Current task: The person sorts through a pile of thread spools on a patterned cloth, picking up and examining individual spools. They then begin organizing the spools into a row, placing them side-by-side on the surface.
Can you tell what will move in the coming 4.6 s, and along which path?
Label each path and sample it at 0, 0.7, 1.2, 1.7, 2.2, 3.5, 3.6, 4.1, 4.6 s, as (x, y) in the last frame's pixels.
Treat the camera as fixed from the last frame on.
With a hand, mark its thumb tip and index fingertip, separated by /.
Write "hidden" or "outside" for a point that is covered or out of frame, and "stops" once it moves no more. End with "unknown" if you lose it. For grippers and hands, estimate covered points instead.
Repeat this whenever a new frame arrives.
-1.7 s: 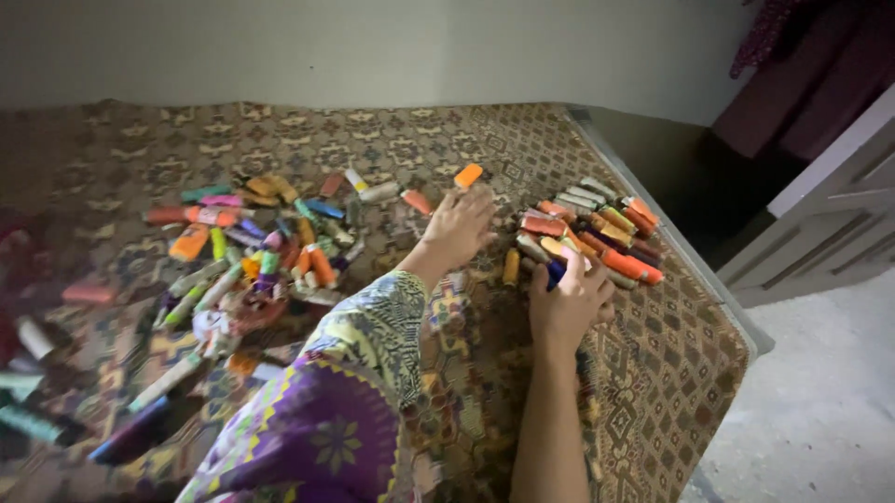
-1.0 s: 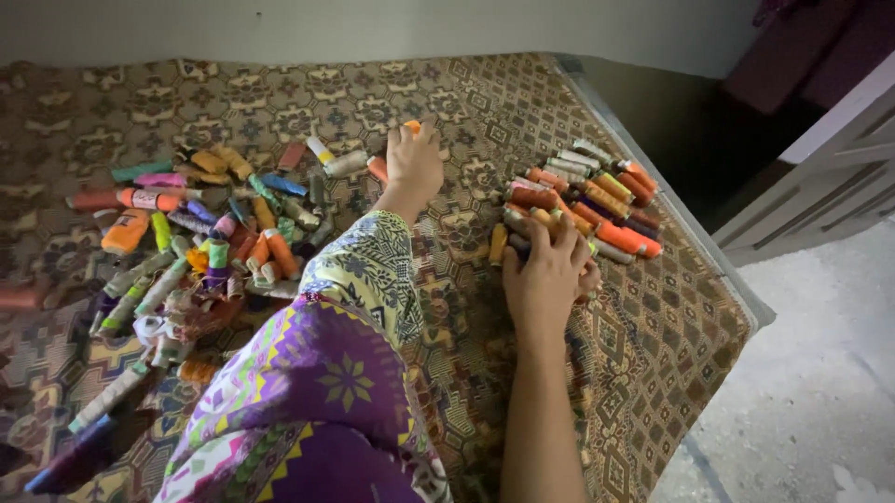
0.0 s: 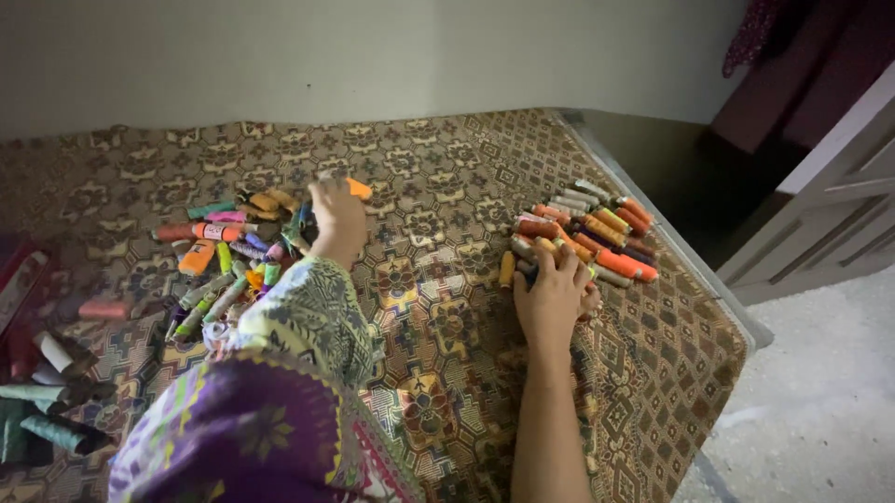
white spool with yellow band: (343, 186) (324, 181) stops
blue thread spool: hidden (543, 283) (490, 184) (472, 188) stops
mustard thread spool: (506, 268) (504, 258) (506, 258) (507, 257) (490, 183) (481, 182) stops
golden yellow thread spool: hidden (547, 248) hidden hidden hidden (521, 184) (504, 181) (492, 177) (492, 177)
off-white thread spool: hidden hidden hidden hidden hidden (512, 238) (508, 231) (491, 226) (495, 214)
left hand: (346, 204)/(348, 183) (520, 268)/(504, 234) (510, 259)/(493, 237) (512, 261)/(494, 281) (486, 240)/(480, 232) (500, 235)/(492, 233) (497, 233)/(487, 234) (480, 226)/(470, 227) (502, 232)/(485, 222)
right hand: (516, 277)/(538, 250) (549, 298)/(563, 286) (503, 191)/(510, 188) (502, 188)/(509, 188) (502, 196)/(504, 192) (521, 191)/(552, 208) (509, 189)/(525, 193) (505, 201)/(506, 198) (508, 221)/(511, 220)

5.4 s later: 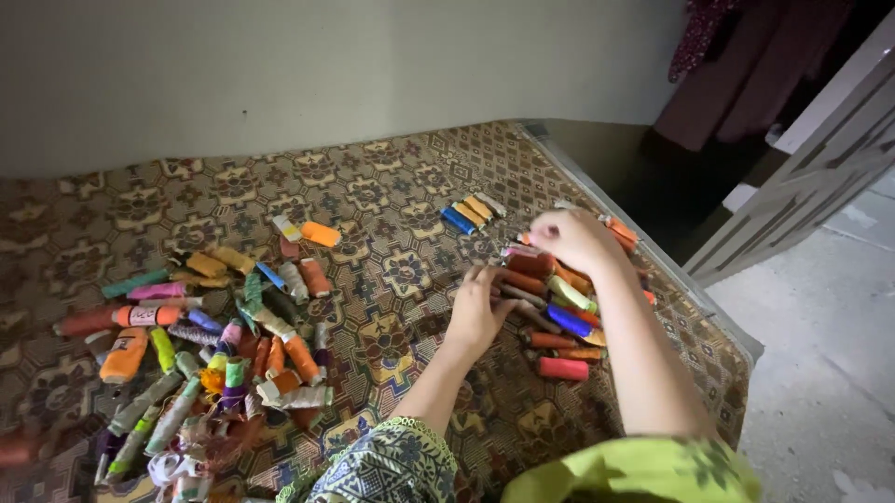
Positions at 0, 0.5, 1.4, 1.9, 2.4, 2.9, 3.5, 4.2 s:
rust brown thread spool: (529, 263) (529, 220) (496, 196) stops
olive grey thread spool: hidden hidden (511, 259) (521, 199) (505, 193) stops
peach labelled thread spool: hidden (529, 241) (529, 241) (529, 241) (533, 241) (522, 185) (513, 191) (513, 191)
grey thread spool: hidden hidden hidden hidden (548, 217) (546, 220) (544, 224) (532, 190)
left hand: (514, 302)/(505, 271) (501, 309)/(502, 281) (497, 279)/(486, 262) (502, 283)/(495, 270) (495, 290)/(491, 275) stops
right hand: (532, 241)/(533, 234) (533, 226)/(542, 232) (532, 259)/(527, 257) (527, 200)/(523, 193) (560, 252)/(543, 239) (519, 184)/(529, 187) (569, 246)/(554, 234) (531, 192)/(526, 183)

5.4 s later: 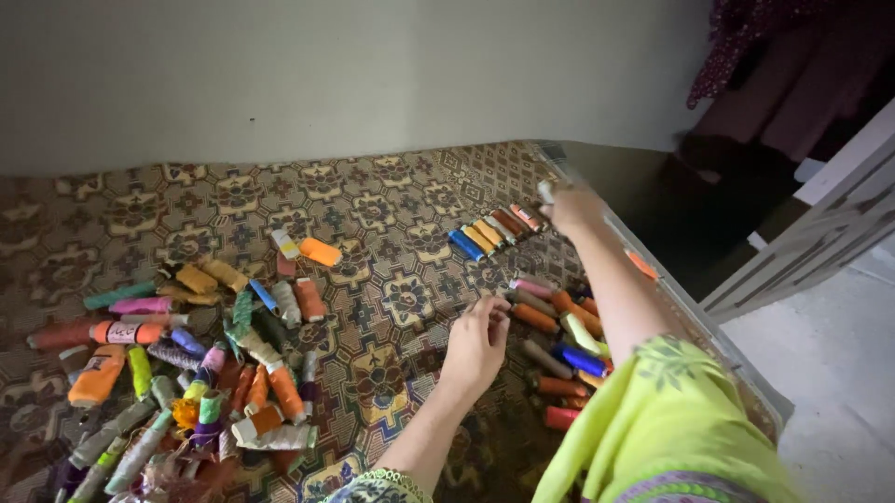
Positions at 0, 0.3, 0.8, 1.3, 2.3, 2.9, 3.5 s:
grey thread spool: (547, 193) (528, 202) (538, 206) stops
right hand: (549, 208)/(562, 202) (557, 211)/(536, 196) (549, 208)/(519, 200) (578, 217)/(568, 215) (626, 277)/(623, 244) (638, 286)/(617, 245) (560, 307)/(563, 287)

